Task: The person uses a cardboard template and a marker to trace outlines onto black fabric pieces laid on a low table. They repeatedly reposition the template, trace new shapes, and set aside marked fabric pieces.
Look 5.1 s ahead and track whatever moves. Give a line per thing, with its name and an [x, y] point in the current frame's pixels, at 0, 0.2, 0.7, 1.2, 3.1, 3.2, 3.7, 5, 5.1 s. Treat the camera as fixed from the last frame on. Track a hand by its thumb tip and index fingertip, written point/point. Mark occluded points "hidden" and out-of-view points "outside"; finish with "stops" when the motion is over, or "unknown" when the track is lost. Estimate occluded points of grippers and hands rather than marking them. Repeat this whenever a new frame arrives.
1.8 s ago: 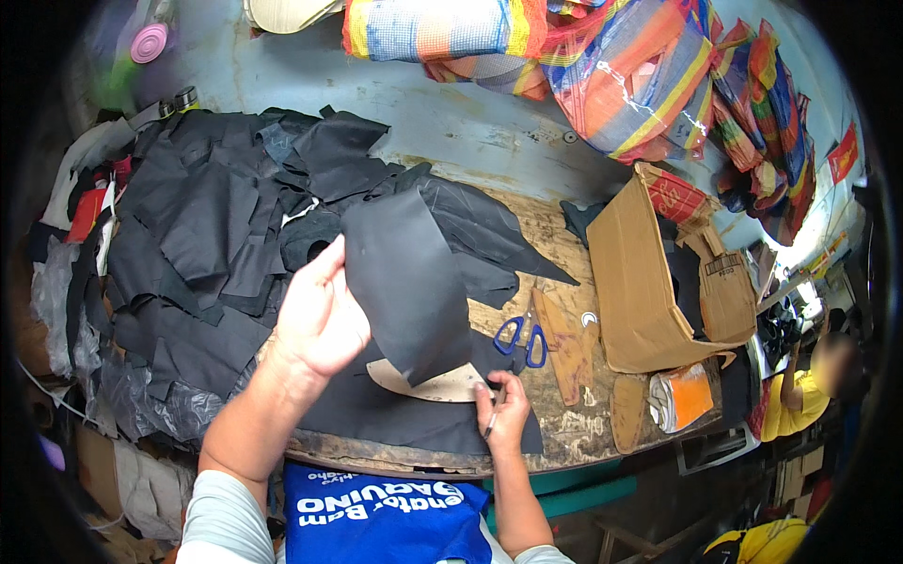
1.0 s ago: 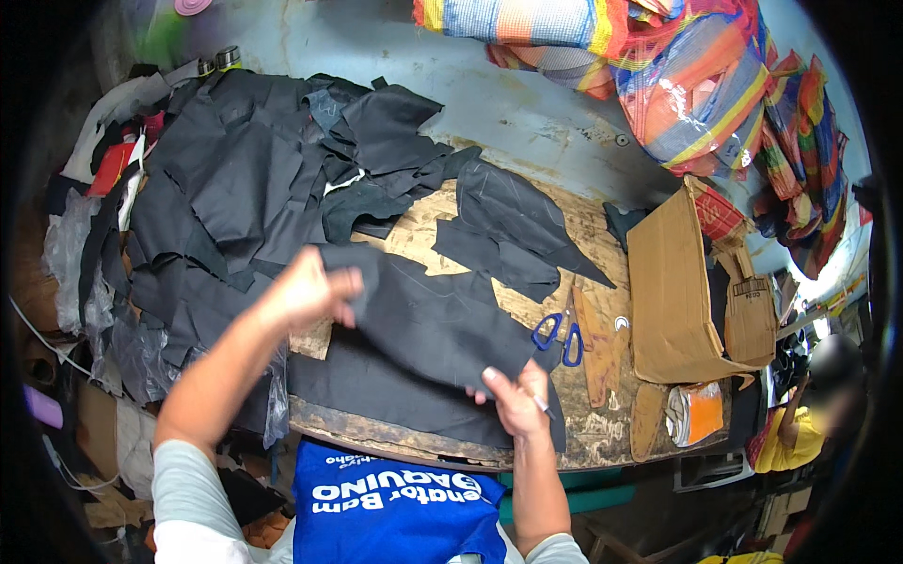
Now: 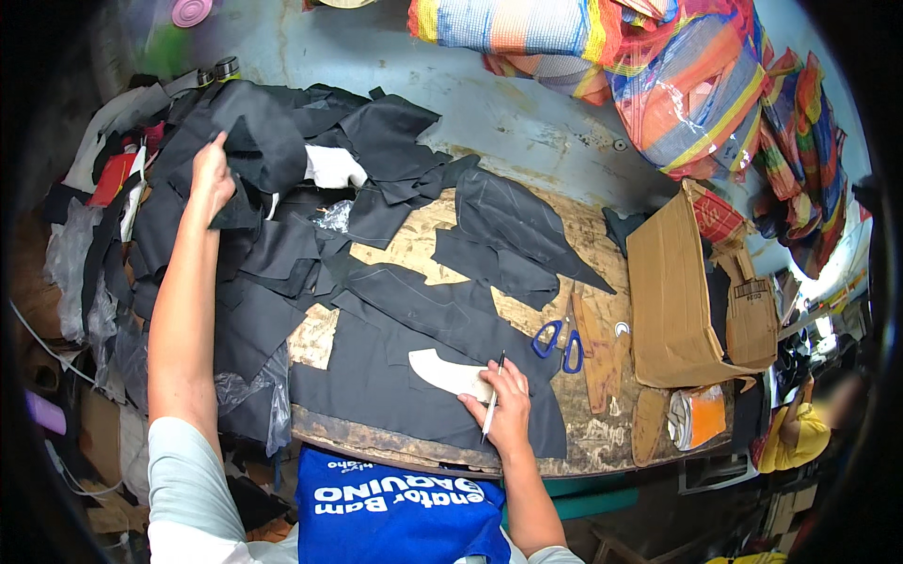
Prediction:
marker pen: [492, 402] [493, 399] [495, 400] [497, 401] [571, 414] [565, 408] [537, 407] [427, 412] [413, 411]
white curved template: [449, 375] [449, 374] [451, 376] [453, 376] [509, 365] [500, 359] [427, 396] [416, 409] [418, 409]
small black fabric piece: [261, 134] [256, 172] hidden hidden hidden hidden hidden hidden hidden
broad black fabric piece: hidden hidden hidden [236, 204] [426, 357] stops
left hand: [225, 130]/[233, 131] [222, 158]/[232, 162] [305, 161]/[309, 144] [196, 191]/[186, 204] [422, 478]/[427, 446] [427, 491]/[430, 458] [455, 486]/[463, 439] [453, 502]/[447, 456] [454, 499]/[445, 458]
right hand: [462, 398]/[483, 376] [462, 398]/[483, 376] [464, 400]/[485, 376] [468, 399]/[487, 376] [545, 384]/[559, 379] [533, 380]/[547, 375] [502, 389]/[511, 376] [390, 424]/[393, 422] [383, 425]/[389, 424]

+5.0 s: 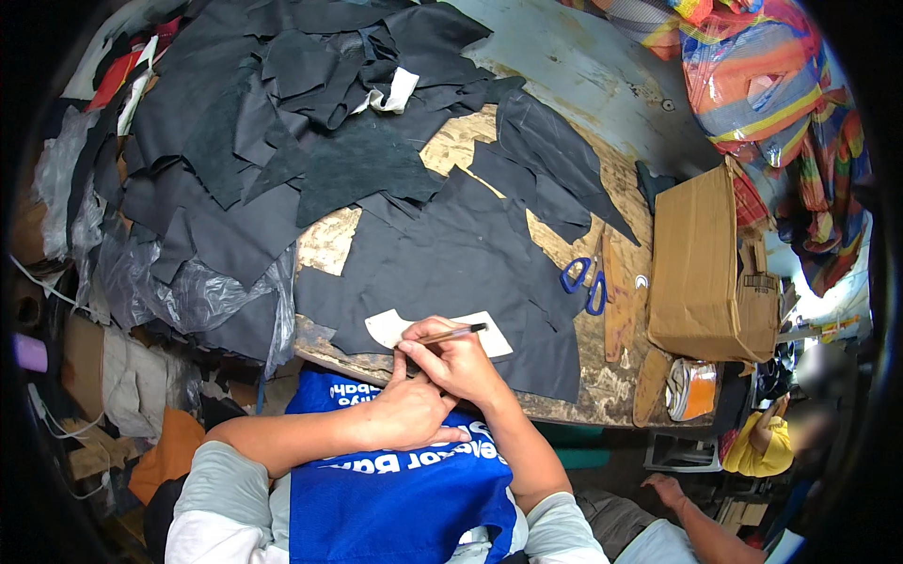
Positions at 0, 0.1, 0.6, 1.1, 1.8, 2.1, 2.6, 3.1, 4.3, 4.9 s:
marker pen: [449, 334] [432, 332] [393, 312] [413, 303] [510, 308] [525, 335] [525, 365] hidden [510, 377] [517, 384]
white curved template: [430, 331] [432, 331] [460, 334] [470, 335] [454, 334] [457, 333] [472, 348] [464, 343] [406, 268] [418, 271]
left hand: [461, 440]/[457, 387] [463, 436]/[455, 389] [462, 439]/[456, 387] [456, 436]/[455, 387] [459, 418]/[453, 356] [458, 408]/[456, 351] [483, 333]/[467, 322] [485, 317]/[465, 319] [353, 294]/[338, 295] [340, 299]/[333, 298]
right hand: [406, 345]/[408, 343] [398, 346]/[403, 345] [363, 317]/[370, 314] [391, 303]/[397, 307] [487, 302]/[489, 307] [499, 324]/[502, 326] [508, 349]/[512, 354] [362, 354]/[367, 347] [472, 353]/[475, 353] [506, 349]/[501, 339]

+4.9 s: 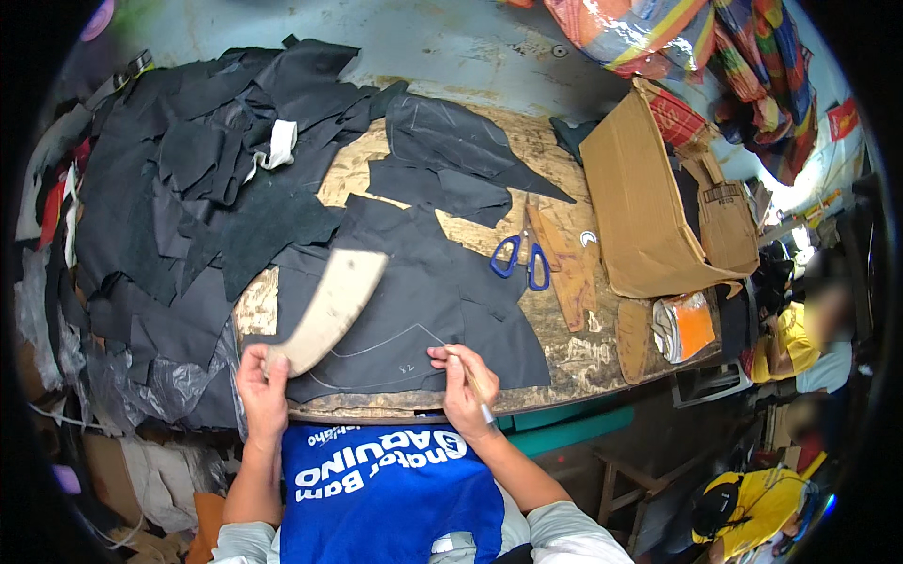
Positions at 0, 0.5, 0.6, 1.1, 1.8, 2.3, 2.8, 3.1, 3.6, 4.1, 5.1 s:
marker pen: [474, 386] [648, 404] [675, 400] hidden hidden [650, 354] [572, 348] [516, 342] [463, 274] [426, 318] [554, 382]
white curved template: [333, 310] [593, 342] [643, 337] stops
brown cardboard strip template: [588, 278] [588, 278] [588, 278] [588, 278] [592, 275] [606, 284] [583, 293] [575, 290] stops
broad black fabric piece: [384, 303] [384, 303] [384, 303] [388, 299] [379, 341] [385, 331] [134, 238] [140, 216] [255, 181] [202, 175] [215, 167]
long black fabric strip with outline: hidden hidden hidden hidden [355, 245] [355, 245] [355, 245] [404, 255] [412, 210] [407, 201] [407, 201]
rounded black fabric piece: hidden hidden hidden hidden hidden hidden [382, 312] [382, 312] [382, 312] [374, 309] [375, 374]
left hand: [283, 355]/[277, 356] [387, 412]/[374, 383] [386, 404]/[375, 380] [393, 396]/[390, 368] [375, 438]/[375, 431] [355, 415]/[371, 407] [62, 207]/[66, 190] [133, 192]/[138, 175] [239, 194]/[254, 181] [195, 165]/[186, 153] [255, 308]/[232, 287]
right hand: [452, 355]/[444, 347] [634, 362]/[650, 356] [670, 369]/[680, 367] [634, 359]/[652, 361] [583, 300]/[598, 296] [626, 318]/[639, 319] [594, 328]/[608, 324] [485, 322]/[496, 305] [470, 235]/[473, 232] [404, 318]/[411, 301] [509, 349]/[530, 354]

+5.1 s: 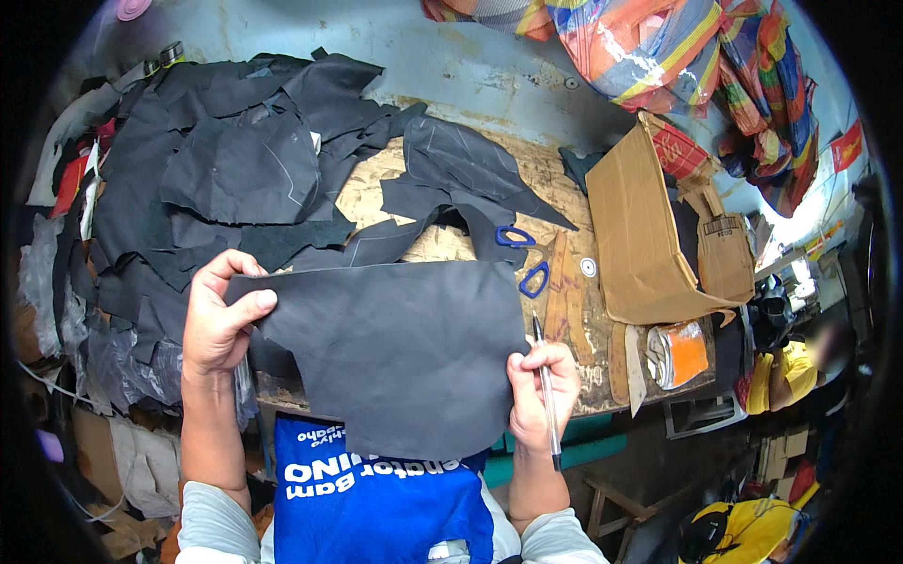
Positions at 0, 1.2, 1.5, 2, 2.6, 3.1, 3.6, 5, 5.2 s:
marker pen: [546, 392] [529, 263] [544, 216] [609, 190] [603, 361] [606, 222] [456, 371] [572, 364] [480, 372]
brown cardboard strip template: [576, 317] [576, 317] [576, 317] [576, 317] [576, 317] [576, 317] [576, 317] [552, 298] [416, 323]
rounded black fabric piece: [388, 352] [383, 348] [384, 344] [383, 332] [383, 332] [383, 332] [405, 336] [384, 326] [374, 319]
pointed black fabric with two outlines: [470, 166] [470, 166] [463, 167] [507, 176] [394, 246] [441, 155] [487, 190] stops
left hand: [273, 299]/[252, 277] [307, 310]/[307, 290] [304, 311]/[300, 285] [502, 276]/[531, 291] [311, 226]/[342, 224] [369, 85]/[392, 100] [346, 357]/[321, 333] [324, 336]/[306, 306] [403, 432]/[407, 411]
right hand: [505, 358]/[525, 364] [533, 238]/[530, 231] [536, 211]/[548, 200] [561, 159]/[557, 119] [555, 324]/[558, 266] [561, 189]/[567, 176] [445, 350]/[469, 327] [565, 339]/[582, 332] [459, 350]/[463, 335]

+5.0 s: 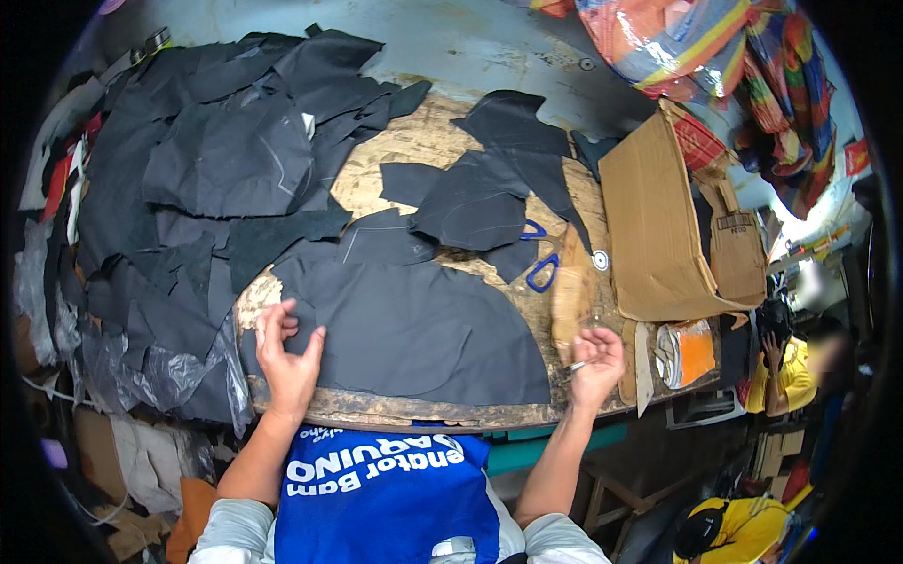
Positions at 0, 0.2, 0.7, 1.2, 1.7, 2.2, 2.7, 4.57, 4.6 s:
marker pen: [581, 364] [486, 374] [484, 359] [543, 339] [418, 355] [384, 347] [385, 342] [470, 359] [481, 353]
brown cardboard strip template: [567, 303] [414, 336] [385, 359] [381, 361] [375, 359] [398, 356] [399, 354] [375, 376] [374, 379]
rounded black fabric piece: [384, 327] [366, 322] stops
left hand: [321, 335]/[300, 304] [405, 439]/[408, 418] [423, 446]/[419, 397] [433, 453]/[424, 394] [430, 453]/[425, 399] [429, 453]/[426, 402] [425, 451]/[424, 396] [446, 326]/[427, 348] [446, 328]/[430, 346]
right hand: [575, 338]/[593, 330] [464, 350]/[469, 335] [458, 349]/[472, 332] [550, 311]/[509, 310] [372, 368]/[374, 364] [354, 367]/[363, 368] [360, 344]/[367, 341] [432, 366]/[435, 365] [446, 361]/[449, 363]

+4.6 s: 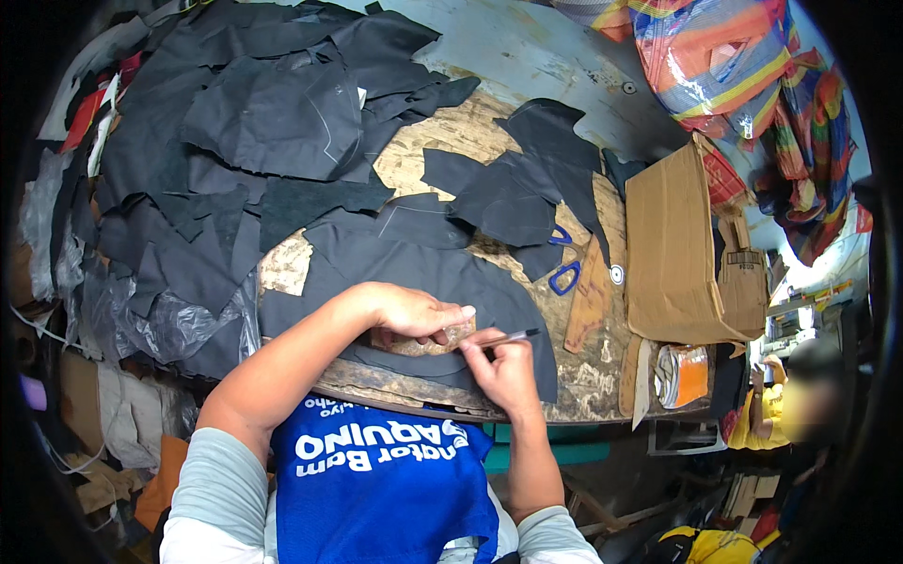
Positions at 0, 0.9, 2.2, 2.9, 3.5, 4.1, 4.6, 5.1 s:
marker pen: [501, 340] [517, 345] [402, 261] [422, 255] [505, 263] [418, 286] [521, 283] [503, 292]
brown cardboard strip template: [425, 340] [395, 294] [454, 279] [388, 277] [425, 279] [445, 280] [440, 282] [394, 255]
left hand: [473, 310]/[449, 328] [430, 372]/[406, 319] [455, 371]/[445, 311] [456, 372]/[439, 302] [460, 342]/[437, 292] [436, 235]/[428, 250] [441, 295]/[434, 260] [393, 263]/[379, 246]
right hand: [465, 343]/[467, 346] [488, 326]/[485, 328] [374, 277]/[384, 279] [396, 260]/[402, 259] [479, 255]/[479, 262] [383, 286]/[386, 285] [492, 264]/[485, 271] [476, 275]/[472, 279]

